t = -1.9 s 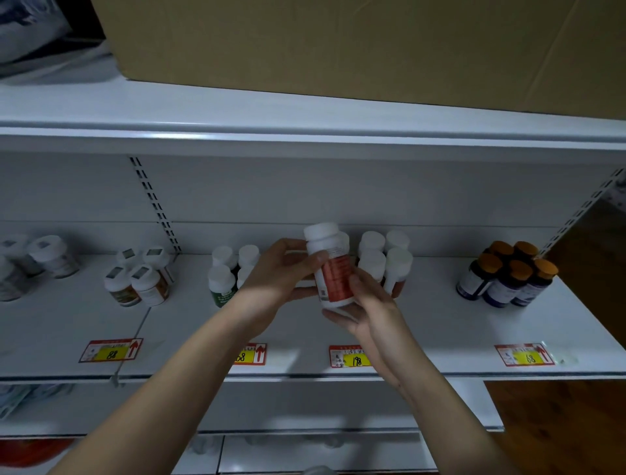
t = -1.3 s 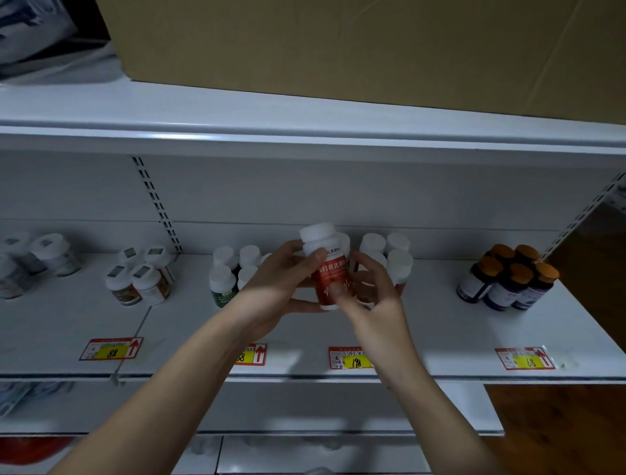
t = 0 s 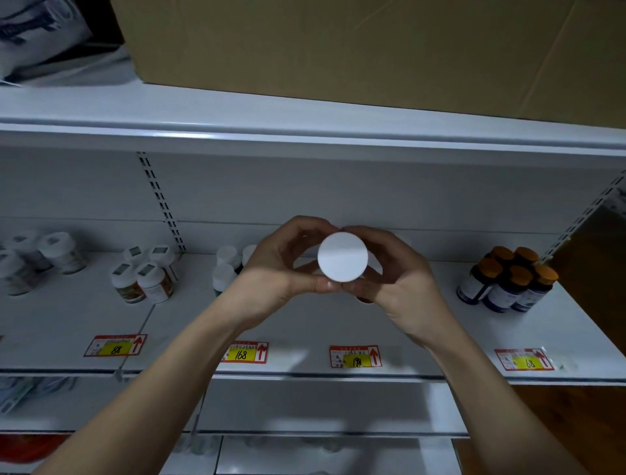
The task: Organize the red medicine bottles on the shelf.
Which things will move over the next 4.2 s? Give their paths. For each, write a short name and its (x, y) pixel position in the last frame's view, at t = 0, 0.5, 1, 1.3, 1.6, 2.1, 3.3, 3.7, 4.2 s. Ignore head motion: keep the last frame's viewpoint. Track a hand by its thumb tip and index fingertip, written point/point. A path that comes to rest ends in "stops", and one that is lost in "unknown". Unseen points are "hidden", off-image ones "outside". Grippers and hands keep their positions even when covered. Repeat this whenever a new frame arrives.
white medicine bottle with red label: (342, 258) (341, 250) (343, 247) (343, 253) (342, 265) (340, 261) (353, 275) (356, 271) (356, 271)
left hand: (334, 289)/(332, 239) (328, 260)/(328, 208) (336, 216)/(333, 260) (335, 222)/(333, 263) (336, 236)/(333, 234) (326, 288)/(332, 240) (349, 292)/(340, 268) (330, 243)/(321, 235) (344, 251)/(339, 241)
right hand: (343, 288)/(347, 240) (349, 261)/(367, 203) (362, 211)/(342, 261) (361, 219)/(340, 258) (352, 232)/(343, 214) (341, 282)/(349, 236) (373, 332)/(376, 317) stops

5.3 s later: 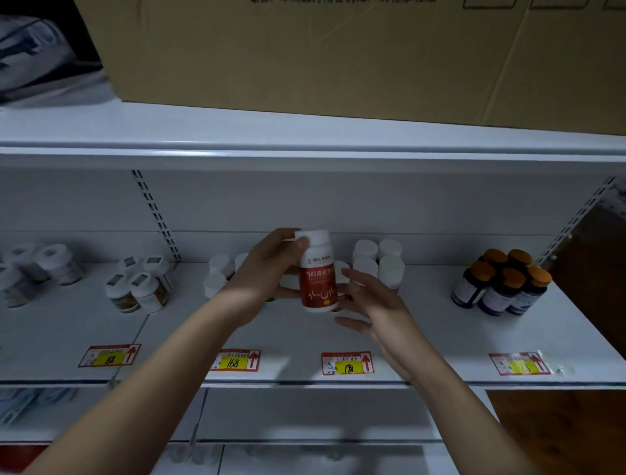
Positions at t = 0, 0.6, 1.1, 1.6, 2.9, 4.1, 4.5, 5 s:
white medicine bottle with red label: (317, 271) (323, 284) (328, 282) (333, 272) (329, 272) (339, 240) (337, 273) (347, 281)
left hand: (302, 238)/(310, 235) (314, 256)/(316, 258) (336, 273)/(334, 253) (337, 264)/(330, 252) (324, 262)/(322, 248) (337, 275)/(340, 213) (327, 255)/(325, 233) (333, 252)/(337, 294)
right hand: (351, 287)/(340, 272) (336, 296)/(331, 275) (309, 304)/(340, 270) (338, 293)/(344, 268) (341, 282)/(338, 262) (340, 275)/(350, 231) (345, 254)/(341, 232) (359, 242)/(343, 289)

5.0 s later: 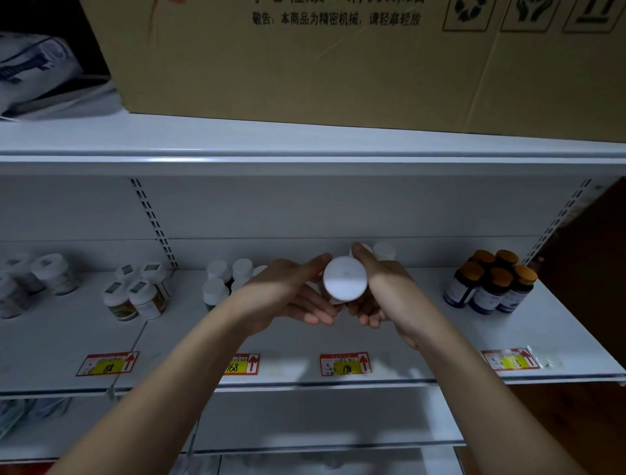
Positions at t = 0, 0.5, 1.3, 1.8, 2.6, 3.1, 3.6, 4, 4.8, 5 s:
white medicine bottle with red label: (344, 280) (333, 285) (326, 277) (303, 250) (320, 258) (324, 258) stops
white medicine bottle with red label: (361, 251) (361, 251) (361, 251) (361, 251) (361, 251) (361, 251) (361, 251) (361, 251) (352, 241) (341, 287)
left hand: (330, 253)/(334, 295) (327, 269)/(322, 247) (324, 282)/(324, 249) (304, 251)/(295, 228) (327, 272)/(318, 251) (314, 260)/(319, 252) (346, 233)/(353, 224) (375, 260)/(368, 248) (357, 201)/(343, 211) (344, 240)/(328, 247)
right hand: (355, 244)/(340, 289) (337, 269)/(339, 241) (329, 293)/(334, 251) (350, 328)/(344, 306) (356, 342)/(346, 321) (356, 340)/(345, 318) (401, 327)/(401, 323) (399, 327)/(396, 321) (383, 295)/(374, 301) (366, 302)/(346, 289)

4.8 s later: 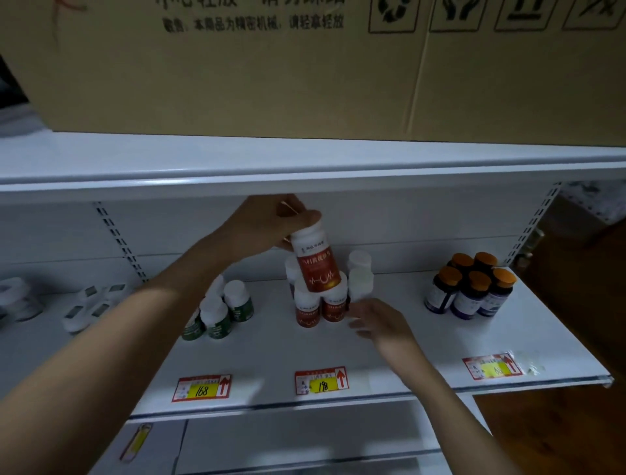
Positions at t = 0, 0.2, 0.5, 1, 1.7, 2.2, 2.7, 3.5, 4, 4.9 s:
white medicine bottle with red label: (315, 255) (303, 305) (284, 335) (293, 323) (303, 306) (344, 295) (353, 293) (332, 303) (319, 300) (311, 325)
left hand: (318, 212)/(306, 222) (304, 254)/(290, 262) (287, 295)/(266, 293) (298, 314)/(284, 287) (308, 306)/(301, 283) (350, 287)/(341, 276) (344, 281)/(339, 277) (328, 337)/(325, 286) (310, 321)/(311, 276) (301, 291)/(307, 311)
right hand: (357, 307)/(348, 314) (326, 321)/(313, 305) (291, 347)/(295, 324) (276, 359)/(296, 315) (303, 342)/(321, 300) (351, 319)/(360, 286) (367, 303)/(355, 289) (330, 338)/(338, 291) (323, 333)/(321, 287) (315, 283)/(297, 305)

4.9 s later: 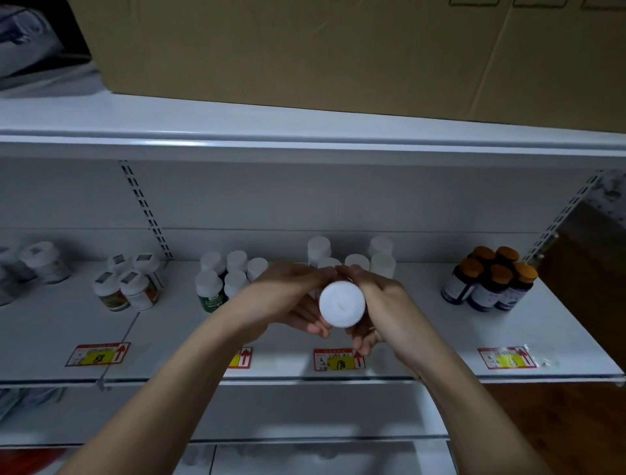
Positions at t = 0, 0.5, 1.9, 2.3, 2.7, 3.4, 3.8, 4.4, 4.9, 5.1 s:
white medicine bottle with red label: (342, 303) (338, 282) (351, 238) (355, 247) hidden hidden hidden (357, 257) stops
white medicine bottle with red label: (357, 261) (357, 261) (357, 261) (357, 261) (357, 261) (360, 265) (363, 261) (335, 289) (333, 288) (335, 280)
left hand: (335, 268)/(337, 290) (328, 306)/(329, 265) (355, 244)/(352, 222) (357, 259)/(361, 242) (366, 244)/(372, 235) (361, 262)/(359, 238) (355, 224)/(358, 209) (332, 250)/(319, 245) (340, 280)/(315, 251) (337, 268)/(324, 252)
right hand: (349, 261)/(329, 282) (338, 302)/(342, 256) (403, 320)/(409, 302) (400, 318)/(409, 300) (401, 319)/(410, 300) (401, 319)/(410, 298) (389, 280)/(377, 275) (351, 302)/(338, 288) (340, 300)/(327, 289) (347, 304)/(338, 282)

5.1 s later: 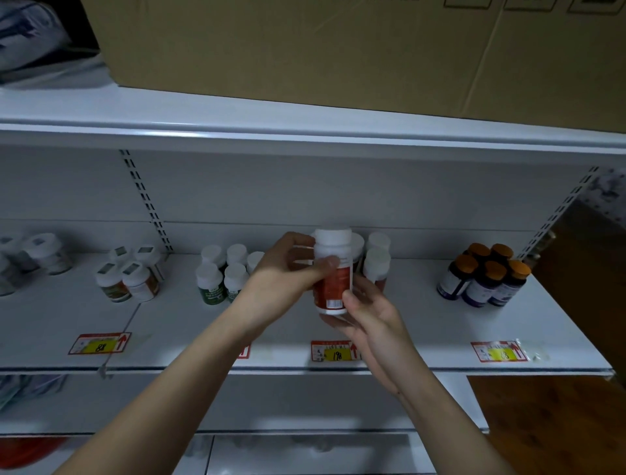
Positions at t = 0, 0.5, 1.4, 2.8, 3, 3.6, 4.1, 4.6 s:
white medicine bottle with red label: (333, 271) (334, 264) (323, 279) (335, 250) (345, 262) (338, 245) (332, 257) (351, 281)
left hand: (335, 260)/(323, 245) (339, 259)/(317, 236) (319, 277)/(314, 254) (335, 235)/(329, 185) (339, 215)/(340, 246) (332, 209)/(321, 272) (335, 248)/(321, 219) (358, 297)/(351, 247)
right hand: (344, 295)/(336, 274) (349, 283)/(333, 271) (334, 296)/(326, 274) (344, 263)/(361, 198) (355, 222)/(332, 243) (348, 207)/(328, 271) (338, 261)/(349, 211) (354, 310)/(361, 264)

